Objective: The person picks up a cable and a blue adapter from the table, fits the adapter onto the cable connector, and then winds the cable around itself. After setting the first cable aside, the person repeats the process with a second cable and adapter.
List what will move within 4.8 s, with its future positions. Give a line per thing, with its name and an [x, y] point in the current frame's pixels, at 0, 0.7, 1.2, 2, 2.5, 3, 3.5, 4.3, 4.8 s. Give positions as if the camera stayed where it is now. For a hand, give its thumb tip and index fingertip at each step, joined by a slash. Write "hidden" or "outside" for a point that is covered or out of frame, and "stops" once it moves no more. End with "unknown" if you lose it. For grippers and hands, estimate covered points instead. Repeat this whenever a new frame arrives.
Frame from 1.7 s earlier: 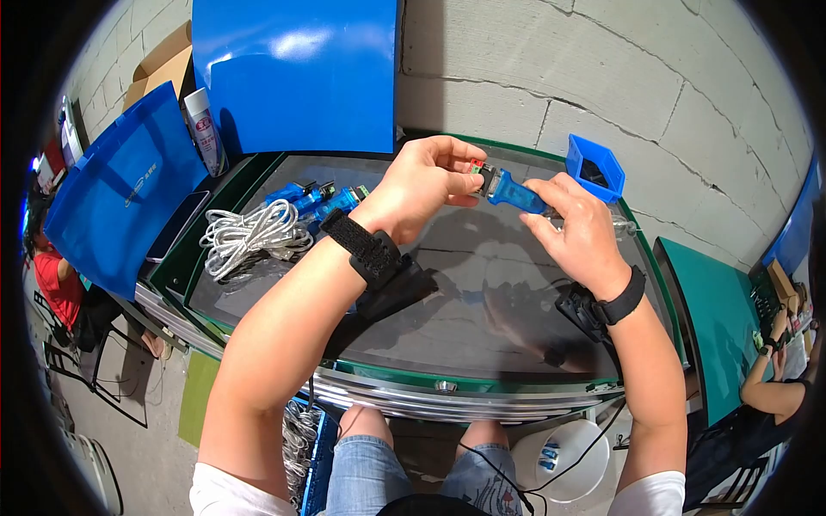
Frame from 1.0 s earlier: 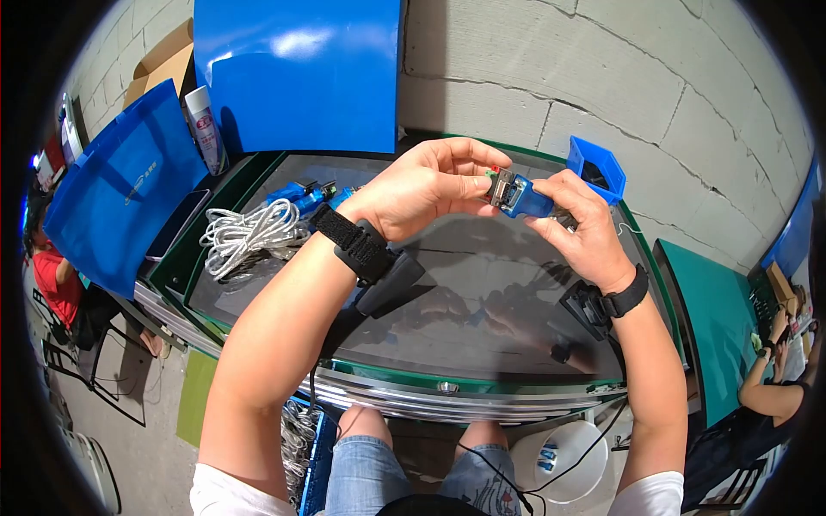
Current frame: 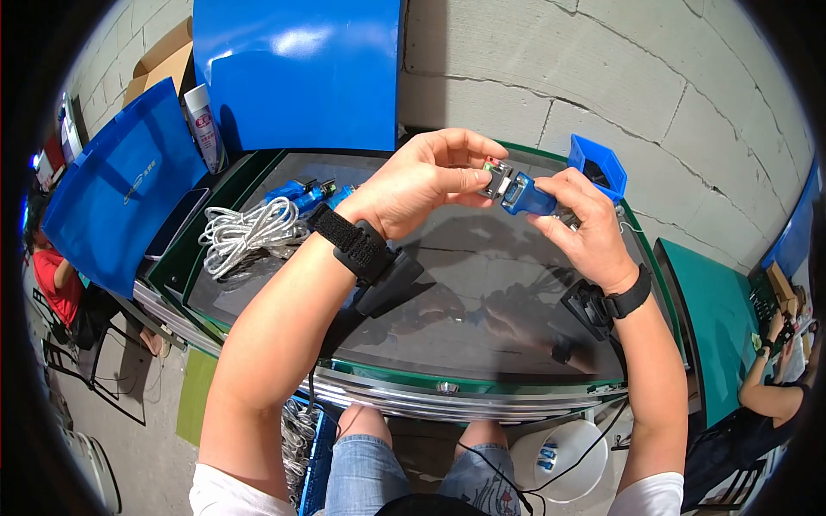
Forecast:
silver coiled cable with blue connector: [536, 200] [532, 204] [531, 195] [538, 203] [542, 218] [505, 225] [499, 231] [499, 225] [499, 188]
small green terminal block adapter: [497, 179] [495, 185] [497, 157] [463, 130] [446, 123] [442, 99] [449, 92] [443, 92] [441, 83]
left hand: [495, 173]/[502, 155] [493, 189]/[492, 167] [508, 169]/[503, 146] [487, 130]/[485, 132] [505, 156]/[509, 165] [486, 133]/[484, 141] [519, 190]/[500, 148] [517, 182]/[500, 138] [519, 201]/[503, 156]
right hand: [538, 220]/[534, 188] [533, 227]/[532, 196] [527, 220]/[532, 193] [550, 201]/[536, 185] [560, 179]/[543, 170] [539, 205]/[526, 174] [529, 223]/[529, 183] [542, 208]/[546, 177] [537, 205]/[545, 174]

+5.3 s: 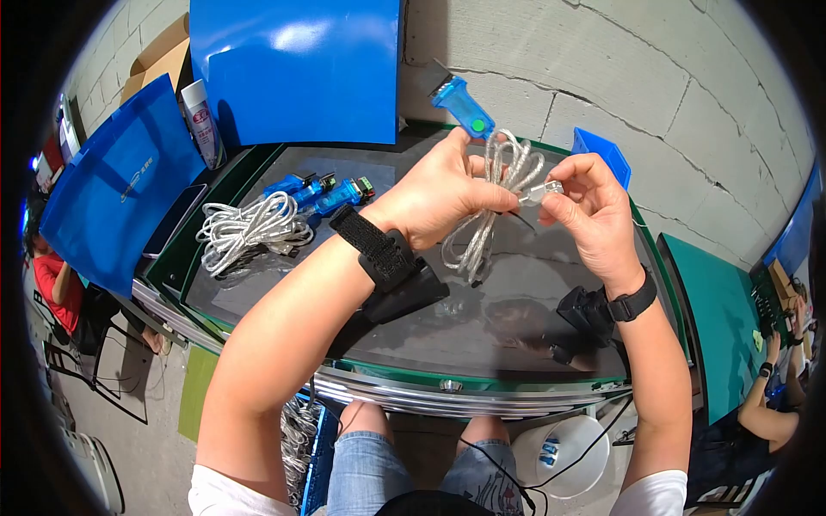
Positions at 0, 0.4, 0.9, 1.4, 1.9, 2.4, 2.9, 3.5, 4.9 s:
silver coiled cable with blue connector: [499, 183] [499, 193] [495, 194] [498, 159] [495, 162] [493, 169] [493, 171] [495, 171] [499, 166]
small green terminal block adapter: [432, 76] [447, 84] [447, 83] [406, 94] [398, 107] hidden hidden hidden hidden
left hand: [515, 198]/[500, 147] [511, 209]/[502, 154] [506, 205]/[499, 151] [509, 159]/[497, 140] [516, 165]/[509, 153] [519, 218]/[513, 174] [504, 231]/[520, 184] [531, 222]/[527, 189] [532, 253]/[524, 201]
right hand: [546, 199]/[555, 173] [544, 195]/[553, 191] [559, 182]/[552, 196] [516, 226]/[520, 181] [504, 264]/[507, 179] [518, 245]/[513, 170] [528, 243]/[510, 175] [528, 244]/[509, 180] [529, 208]/[531, 207]

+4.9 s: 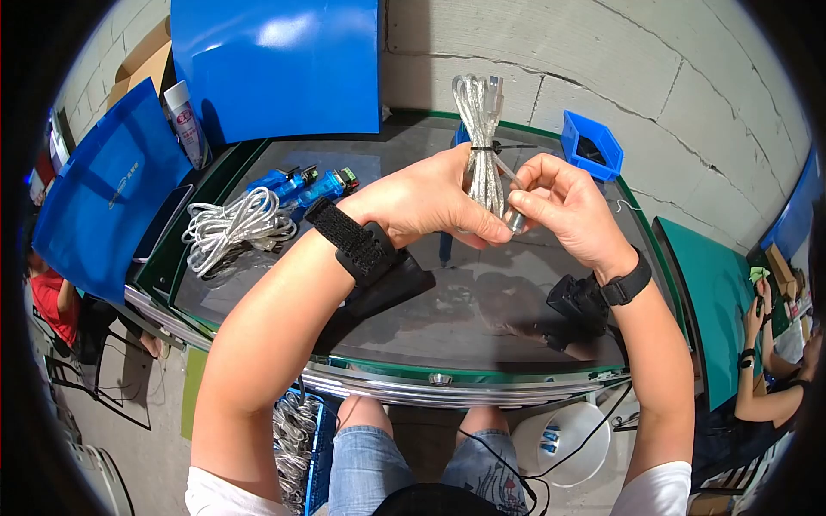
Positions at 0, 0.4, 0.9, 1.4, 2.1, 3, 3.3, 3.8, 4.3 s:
silver coiled cable with blue connector: [481, 148] [485, 144] [498, 157] [556, 162] [724, 394] hidden hidden hidden hidden
silver coiled cable with blue connector: [240, 212] [240, 212] [240, 212] [240, 212] [240, 212] [240, 212] [240, 212] [255, 210] [274, 155]
left hand: [518, 239]/[509, 184] [505, 236]/[507, 183] [515, 245]/[519, 203] [533, 240]/[514, 196] [507, 211]/[505, 180] [510, 201]/[503, 177] [499, 193]/[501, 172] [260, 226]/[259, 176] [259, 195]/[263, 146]
right hand: [515, 192]/[517, 190] [518, 192]/[517, 193] [517, 184]/[501, 172] [576, 144]/[549, 122] [723, 392]/[735, 376] [585, 438]/[588, 442] [583, 433]/[578, 435] [576, 417]/[574, 417] [566, 479]/[561, 465]

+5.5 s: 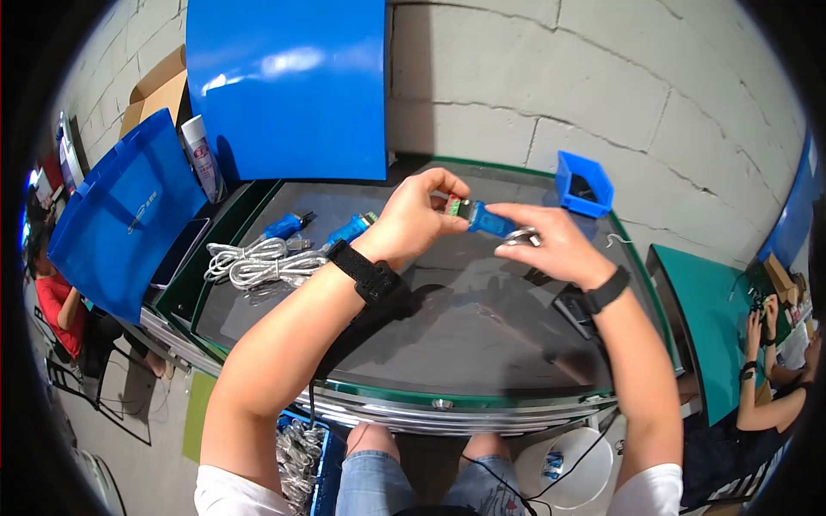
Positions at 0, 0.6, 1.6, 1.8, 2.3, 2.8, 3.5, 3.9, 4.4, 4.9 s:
silver coiled cable with blue connector: [506, 228] [528, 219] [530, 233] [536, 230] [536, 239] [536, 240] [523, 232] [518, 230] [536, 221] [533, 232]
small green terminal block adapter: [458, 208] [482, 210] [501, 203] [504, 200] [515, 233] [516, 243] [483, 225] [473, 220] [466, 199] [480, 225]
left hand: [464, 225]/[464, 198] [479, 229]/[484, 195] [485, 198]/[479, 205] [495, 219]/[492, 195] [502, 265]/[506, 218] [502, 274]/[508, 235] [488, 233]/[479, 221] [478, 228]/[473, 216] [465, 202]/[467, 182] [476, 223]/[489, 203]
right hand: [505, 248]/[495, 205] [526, 234]/[518, 202] [522, 236]/[511, 226] [513, 239]/[513, 213] [506, 254]/[514, 224] [511, 252]/[521, 224] [514, 244]/[516, 218] [508, 243]/[512, 219] [529, 236]/[532, 204] [524, 245]/[522, 212]

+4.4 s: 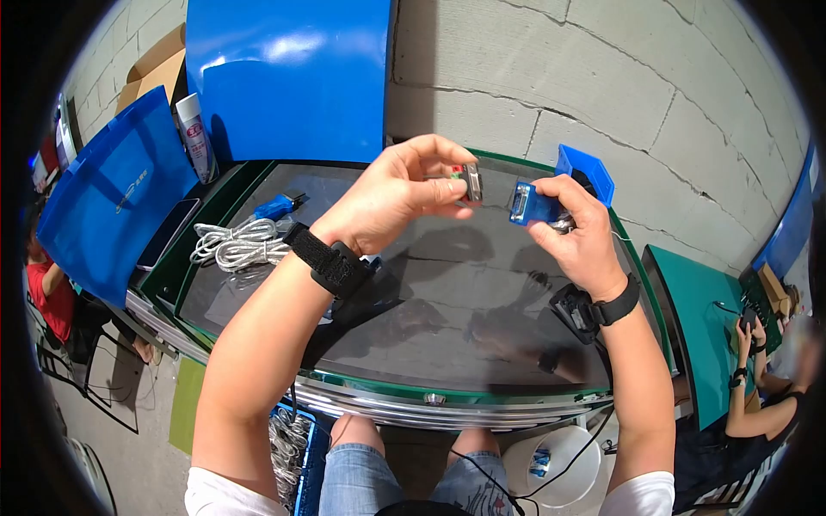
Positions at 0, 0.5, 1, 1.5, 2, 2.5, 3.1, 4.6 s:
silver coiled cable with blue connector: [542, 209] [539, 219] [538, 221] [532, 217] [530, 218] [527, 217] [519, 217] [492, 229]
small green terminal block adapter: [469, 182] [483, 210] [488, 212] [489, 204] [485, 205] [484, 204] [442, 154] [415, 133]
left hand: [469, 184]/[471, 164] [481, 206]/[494, 187] [486, 211]/[497, 190] [489, 214]/[486, 190] [489, 216]/[476, 196] [491, 212]/[480, 194] [465, 172]/[467, 155] [484, 221]/[478, 194]
right hand: [533, 224]/[537, 191] [528, 233]/[528, 198] [528, 235]/[526, 201] [530, 229]/[525, 197] [529, 228]/[523, 198] [521, 228]/[519, 198] [511, 242]/[514, 192] [516, 215]/[508, 202]

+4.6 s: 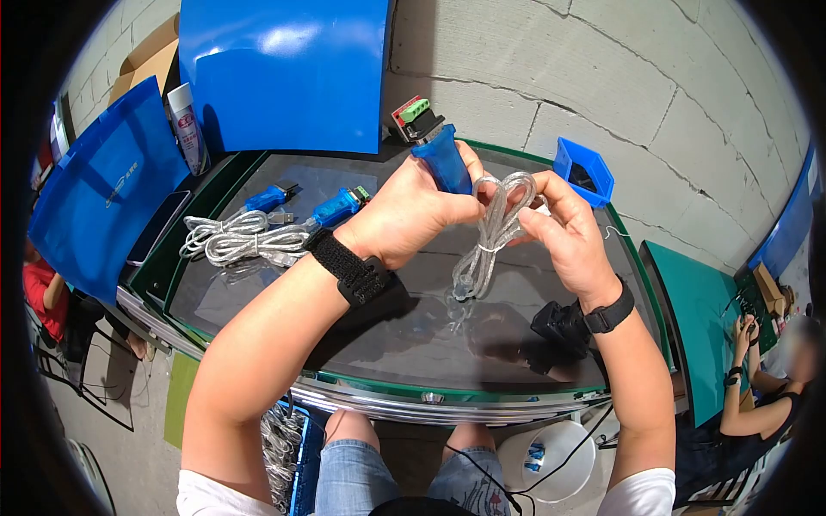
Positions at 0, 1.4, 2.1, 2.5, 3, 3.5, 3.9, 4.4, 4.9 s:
silver coiled cable with blue connector: [496, 222] [480, 202] [491, 208] [480, 195] [480, 185] [461, 172] [470, 174] [466, 183] [470, 184]
small green terminal block adapter: [416, 120] [453, 95] [484, 100] [459, 94] [437, 98] [392, 98] [400, 95] [432, 102] hidden
left hand: [487, 214]/[481, 186] [485, 240]/[491, 209] [496, 233]/[497, 217] [493, 207]/[494, 187] [496, 198]/[496, 175] [481, 196]/[463, 157] [487, 200]/[476, 154] [485, 228]/[474, 172] [484, 224]/[479, 181]
right hand: [520, 208]/[512, 195] [518, 205]/[518, 186] [534, 206]/[531, 219] [532, 202]/[533, 197] [541, 183]/[537, 167] [505, 226]/[488, 200] [512, 219]/[491, 198] [499, 232]/[492, 216] [505, 226]/[501, 198]

